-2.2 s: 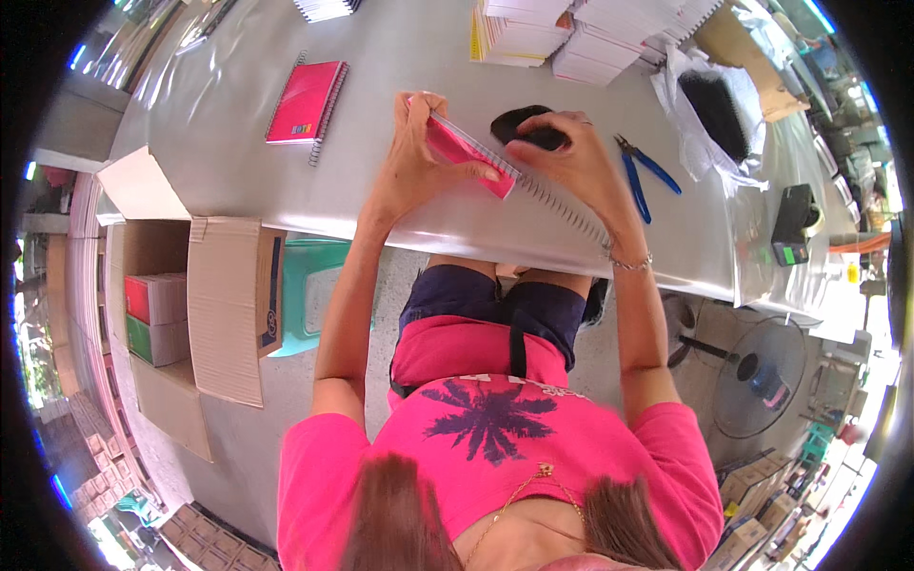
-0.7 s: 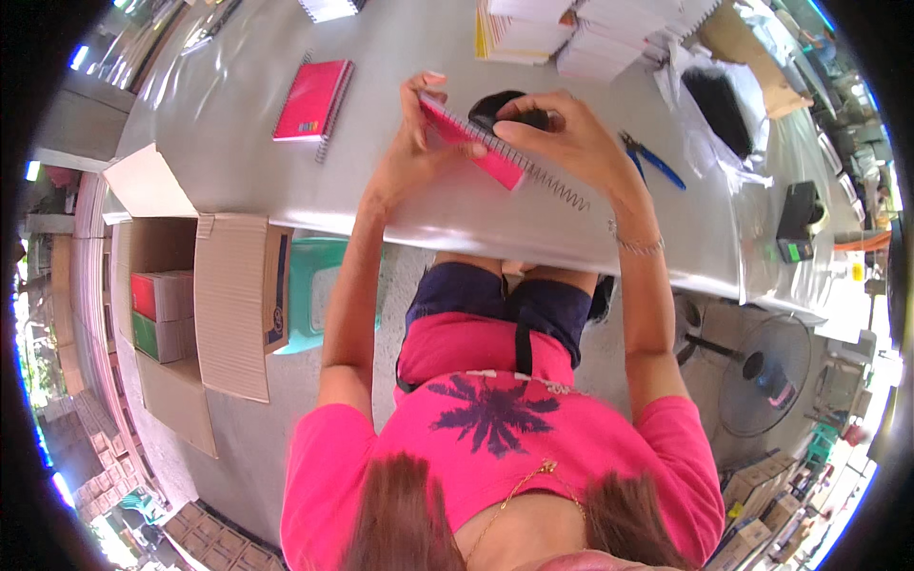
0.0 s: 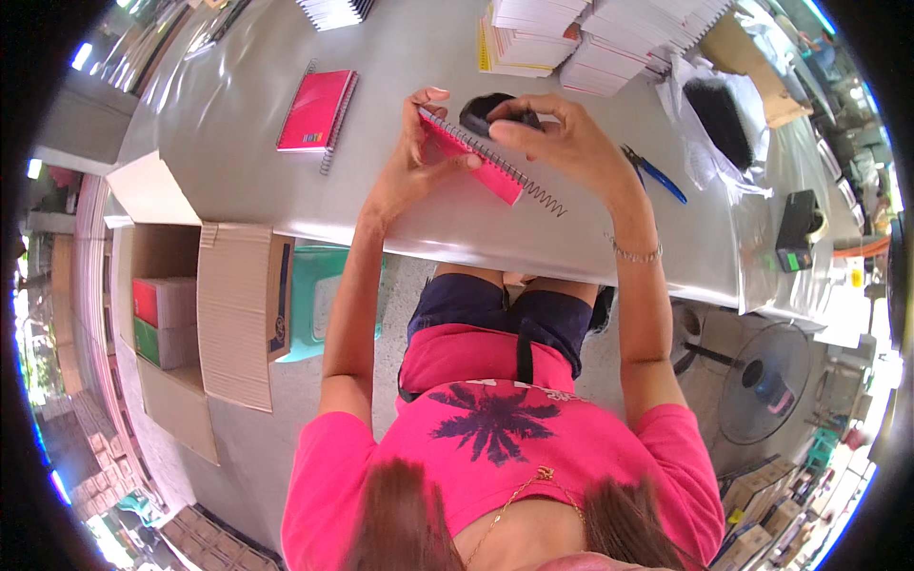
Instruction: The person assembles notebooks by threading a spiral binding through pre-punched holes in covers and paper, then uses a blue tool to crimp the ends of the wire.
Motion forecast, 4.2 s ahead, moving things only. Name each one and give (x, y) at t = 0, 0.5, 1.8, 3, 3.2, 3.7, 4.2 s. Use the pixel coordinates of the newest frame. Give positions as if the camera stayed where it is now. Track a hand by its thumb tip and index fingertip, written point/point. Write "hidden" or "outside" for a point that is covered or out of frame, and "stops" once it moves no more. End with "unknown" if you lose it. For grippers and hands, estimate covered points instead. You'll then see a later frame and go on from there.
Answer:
pink notebook: (474, 158) (491, 154) (534, 134) (299, 106) (322, 114) (321, 114) (330, 90)
black spiral coil: (497, 161) (507, 147) (527, 119) (324, 89) (343, 103) (342, 106) (343, 92)
black rounded pad: (497, 116) (500, 105) (576, 103) stops
blue-handled pliers: (647, 168) (647, 168) (501, 173) (667, 171) (673, 171) stops
left hand: (482, 158)/(442, 88) (498, 155)/(456, 88) (475, 147)/(484, 129) (324, 40)/(341, 44) (346, 55)/(364, 56) (363, 65)/(374, 51) (339, 114)/(338, 65)
right hand: (492, 131)/(492, 125) (496, 128)/(499, 118) (492, 197)/(514, 162) (658, 174)/(669, 159) (667, 164)/(674, 157) (719, 69)/(717, 63) (704, 58)/(696, 51)

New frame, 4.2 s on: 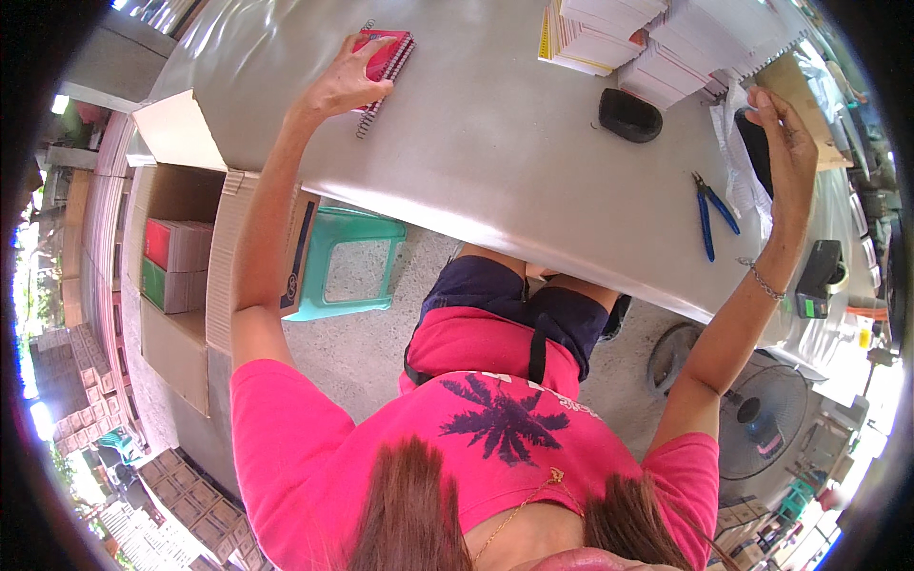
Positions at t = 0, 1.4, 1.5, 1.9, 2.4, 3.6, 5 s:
pink notebook: (381, 59) (362, 70) stops
pink notebook: hidden hidden hidden hidden hidden (638, 40) (549, 143)
black spiral coil: (394, 63) (389, 81) (390, 82) (389, 75) stops
left hand: (387, 84)/(393, 35) (370, 121)/(353, 120) (374, 119)/(352, 115) (376, 73)/(342, 54) (353, 76)/(325, 59) (595, 24)/(592, 5) (599, 170)/(575, 136)
right hand: (761, 98)/(754, 88) (392, 97)/(369, 79) (394, 97)/(372, 79) (401, 96)/(398, 53) (742, 0)/outside (741, 79)/(752, 65) (644, 174)/(641, 156)

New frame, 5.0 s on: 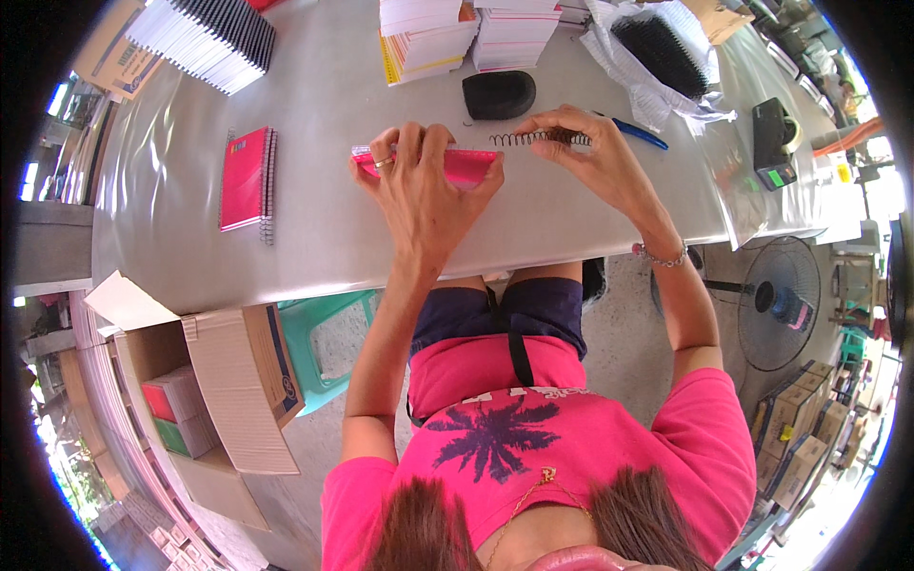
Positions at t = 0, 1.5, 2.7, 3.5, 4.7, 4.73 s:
black spiral coil: (550, 138) (545, 148) (526, 153) (528, 146) (515, 192) (516, 200)
black rounded pad: (498, 94) (498, 94) (498, 94) (498, 94) (502, 160) (501, 153)
left hand: (490, 164)/(449, 146) (479, 157)/(451, 144) (467, 160)/(456, 144) (460, 168)/(403, 142) (457, 171)/(386, 130) (458, 170)/(387, 129)
right hand: (534, 146)/(523, 129) (498, 149)/(504, 131) (486, 152)/(485, 131) (506, 133)/(503, 100) (513, 188)/(493, 149) (514, 195)/(492, 155)

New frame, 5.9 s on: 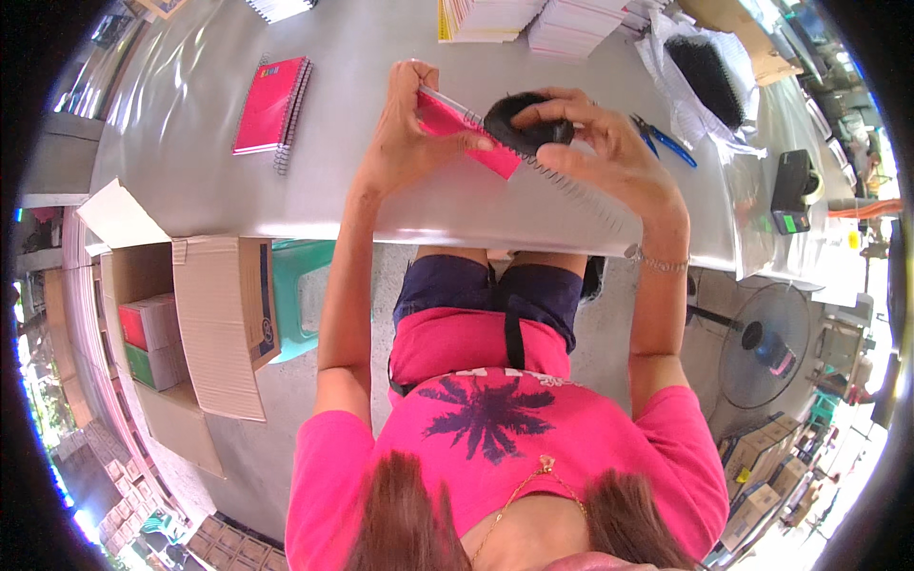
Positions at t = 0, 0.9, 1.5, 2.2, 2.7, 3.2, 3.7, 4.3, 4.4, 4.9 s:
pink notebook: (466, 136) (470, 145) (493, 131) (493, 135) (492, 133) (493, 132) (324, 76) (265, 106) (262, 110) (268, 102)
black spiral coil: (543, 171) (492, 148) (501, 109) (492, 111) (489, 109) (484, 113) (247, 81) (234, 99) (233, 102) (242, 95)
black rounded pad: (527, 123) (508, 123) (578, 90) stops
blue-handled pliers: (657, 138) (657, 138) (657, 138) (682, 158) (498, 172) (457, 174) (616, 148) (653, 144) (651, 142) (660, 159)
left hand: (488, 149)/(432, 92) (493, 155)/(439, 80) (488, 121)/(442, 92) (461, 123)/(462, 106) (456, 131)/(460, 113) (441, 139)/(456, 115) (291, 70)/(282, 56) (233, 123)/(229, 127) stops
right hand: (546, 177)/(524, 142) (529, 151)/(499, 122) (582, 107)/(601, 64) (673, 171)/(686, 170) (492, 206)/(519, 149) (461, 206)/(478, 160) (604, 155)/(614, 130) (646, 152)/(662, 133) (644, 153)/(661, 131) (753, 16)/outside

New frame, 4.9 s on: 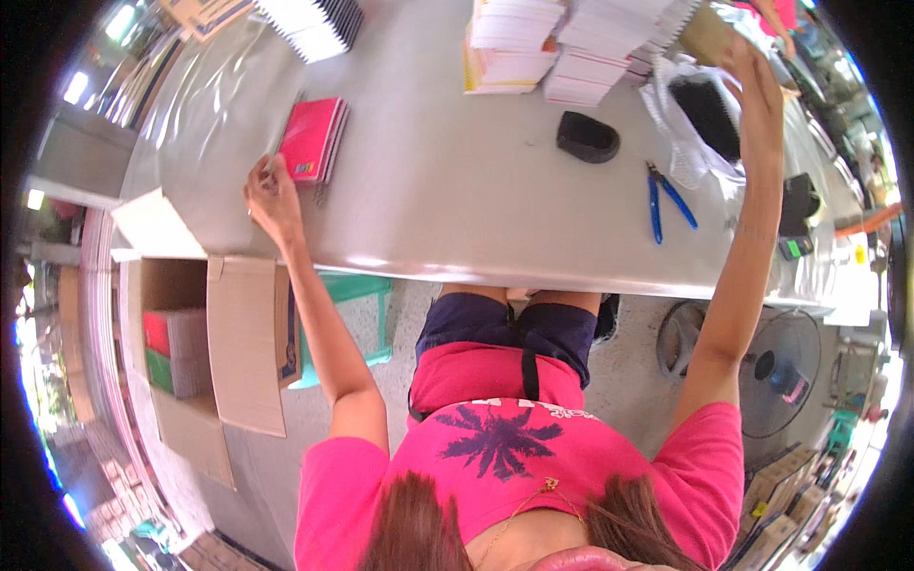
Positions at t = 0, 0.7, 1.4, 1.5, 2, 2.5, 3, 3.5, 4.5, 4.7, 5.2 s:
pink notebook: hidden hidden hidden hidden hidden hidden outside (536, 147) (527, 165) (541, 170) (534, 173)
left hand: (278, 154)/(268, 158) (272, 142)/(267, 132) (409, 115)/(420, 110) (406, 119)/(418, 114) (418, 134)/(430, 131) (426, 149)/(440, 144) (442, 151)/(456, 147) (520, 165)/(523, 108) (514, 164)/(523, 147) (539, 172)/(535, 155) (542, 180)/(529, 160)
right hand: (743, 50)/(729, 35) outside outside outside outside outside outside (577, 175)/(579, 134) (644, 133)/(638, 107) (692, 110)/(696, 95) (679, 106)/(683, 99)

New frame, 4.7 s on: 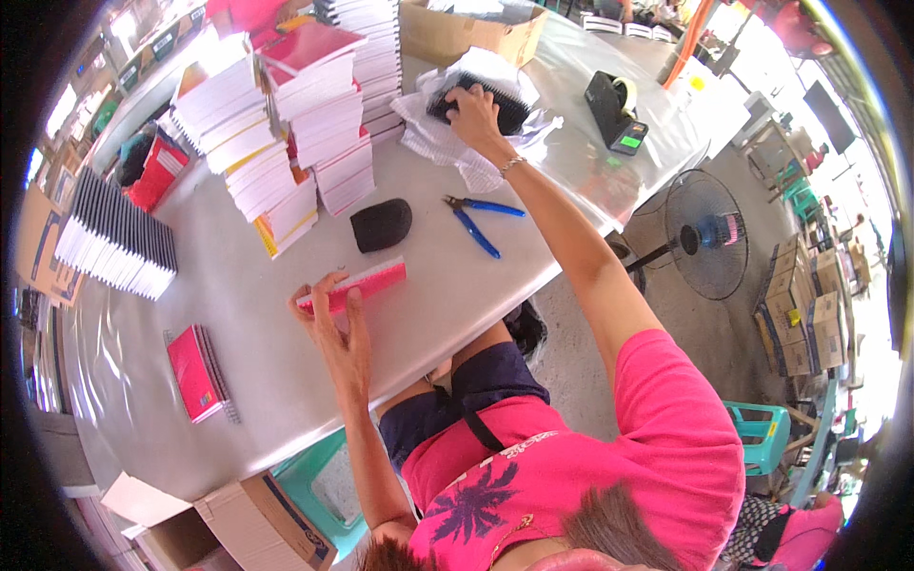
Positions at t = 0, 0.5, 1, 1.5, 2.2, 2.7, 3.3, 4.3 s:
black spiral coil: hidden hidden (456, 119) (437, 234) (412, 270) (419, 229) (445, 249) (434, 238)
left hand: (353, 291)/(343, 278) (360, 295)/(340, 287) (378, 283)/(346, 284) (366, 289)/(333, 291) (372, 286)/(357, 269) (397, 284)/(378, 273) (402, 280)/(381, 278) (402, 272)/(381, 273)
right hand: (453, 115)/(448, 99) (444, 120)/(443, 110) (443, 121)/(436, 111) (424, 247)/(403, 237) (397, 276)/(386, 266) (410, 246)/(400, 227) (413, 268)/(400, 255) (418, 249)/(408, 235)

